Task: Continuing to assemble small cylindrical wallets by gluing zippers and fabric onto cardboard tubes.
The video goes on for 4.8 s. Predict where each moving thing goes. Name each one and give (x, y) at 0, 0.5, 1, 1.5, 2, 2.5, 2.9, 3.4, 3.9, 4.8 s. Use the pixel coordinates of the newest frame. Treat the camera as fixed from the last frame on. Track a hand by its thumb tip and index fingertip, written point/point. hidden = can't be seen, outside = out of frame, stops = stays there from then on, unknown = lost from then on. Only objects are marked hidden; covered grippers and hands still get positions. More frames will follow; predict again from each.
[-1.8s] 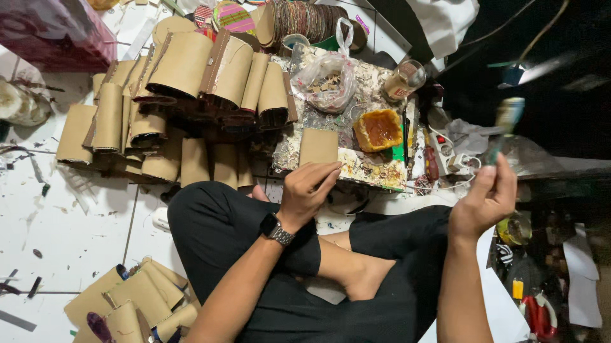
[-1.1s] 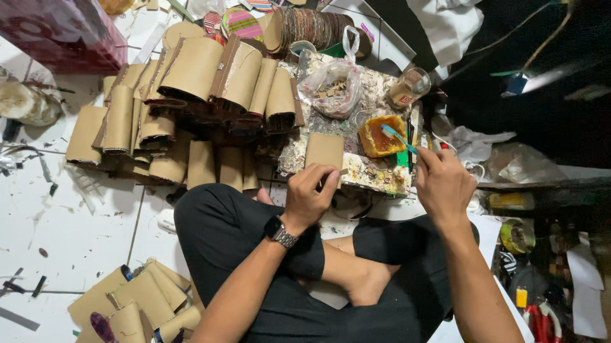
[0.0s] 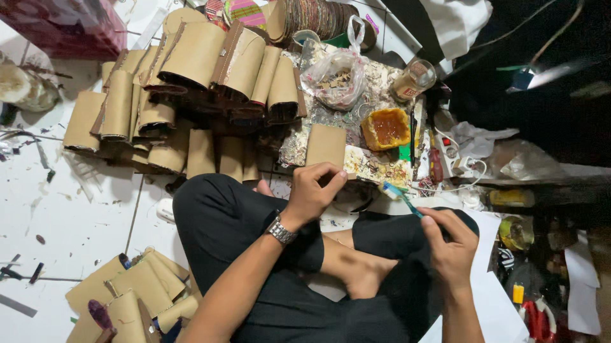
blue toothbrush: (411, 205) (390, 200) (394, 199) (393, 201) (393, 204) (393, 205) (395, 202) (397, 205) (392, 207) (394, 202)
small tan tab: (350, 176) (353, 184) (355, 184) (356, 186) (355, 190) (356, 191) (359, 193) (357, 190) (355, 185) (360, 191)
left hand: (344, 173)/(343, 179) (348, 180)/(347, 186) (348, 181)/(351, 184) (350, 181)/(348, 189) (350, 183)/(348, 192) (351, 184)/(350, 194) (353, 187)/(353, 193) (352, 184)/(351, 193) (349, 181)/(348, 190) (353, 185)/(353, 194)
right hand: (426, 215)/(418, 211) (406, 209)/(399, 204) (409, 208)/(408, 199) (413, 211)/(409, 203) (414, 213)/(410, 205) (416, 213)/(412, 208) (417, 211)/(410, 206) (417, 214)/(415, 207) (413, 215)/(413, 209) (414, 210)/(411, 206)

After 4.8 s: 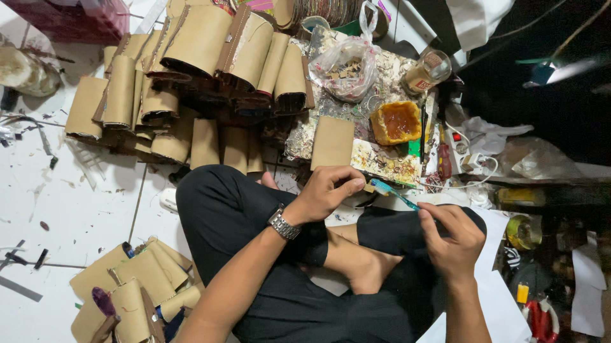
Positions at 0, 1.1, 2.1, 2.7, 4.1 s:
blue toothbrush: (404, 199) (403, 192) (441, 190) (422, 154) (424, 156)
small tan tab: (368, 188) (365, 173) (341, 154) (340, 148) (366, 177)
left hand: (362, 181)/(362, 191) (356, 171)/(357, 179) (334, 152)/(341, 157) (333, 149)/(334, 158) (362, 171)/(361, 183)
right hand: (424, 209)/(421, 204) (419, 209)/(414, 203) (456, 206)/(453, 199) (427, 170)/(429, 160) (361, 179)/(360, 173)

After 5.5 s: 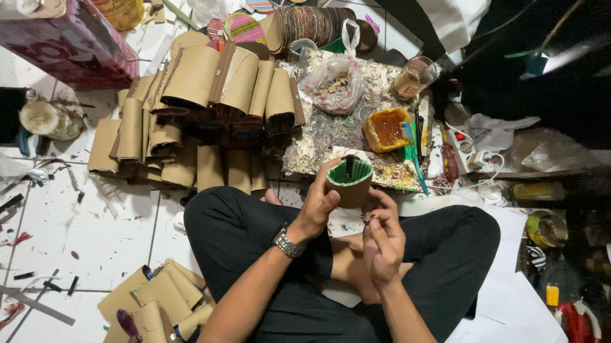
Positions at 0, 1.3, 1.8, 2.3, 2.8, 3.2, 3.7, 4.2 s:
cardboard tube with green fabric lining: (349, 183) (352, 198) (355, 204) stops
small tan tab: (368, 218) (351, 196) hidden hidden hidden hidden hidden hidden
left hand: (336, 195)/(343, 160) (340, 187)/(338, 186) (346, 190)/(352, 190) (346, 194)/(355, 187) (346, 195)/(355, 185) (344, 195)/(354, 188) (343, 197)/(353, 186) (344, 196)/(355, 181)
right hand: (375, 220)/(366, 222) (353, 201)/(353, 202) (362, 190)/(363, 188) (362, 189)/(361, 188) (357, 189)/(359, 189) (355, 192)/(359, 195) (355, 190)/(362, 192) (355, 189)/(353, 186)

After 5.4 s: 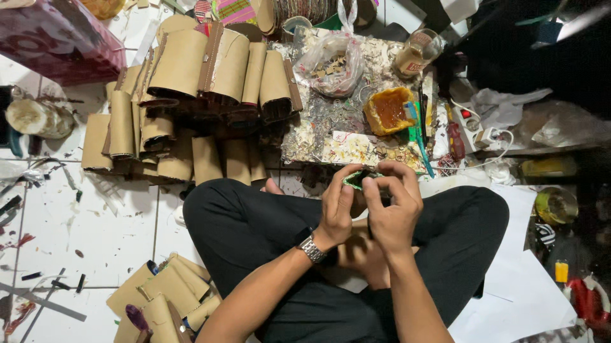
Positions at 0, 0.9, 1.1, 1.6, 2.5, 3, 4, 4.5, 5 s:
cardboard tube with green fabric lining: (361, 191) (365, 190) (366, 191) (371, 197) (377, 201) stops
left hand: (344, 188)/(357, 169) (372, 202)/(357, 170) (362, 198)/(362, 173) (360, 191)/(368, 180) (361, 197)/(372, 184) (359, 193)/(369, 176) (358, 195)/(368, 179) (361, 195)/(372, 179) (363, 196)/(373, 179)
right hand: (368, 178)/(370, 186) (385, 189)/(394, 170) (377, 190)/(386, 170) (371, 188)/(377, 171) (376, 182)/(377, 178) stops

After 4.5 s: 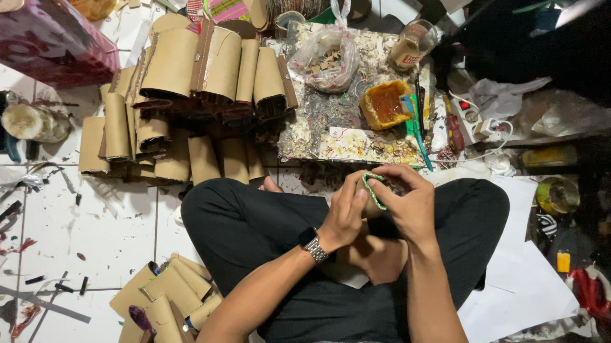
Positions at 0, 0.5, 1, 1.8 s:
cardboard tube with green fabric lining: (372, 194) (373, 195) (357, 180) (294, 171)
left hand: (358, 190)/(369, 174) (360, 192)/(371, 174) (336, 184)/(345, 152) (295, 176)/(276, 144)
right hand: (367, 181)/(374, 171) (371, 178)/(373, 172) (370, 204)/(372, 161) (337, 232)/(350, 196)

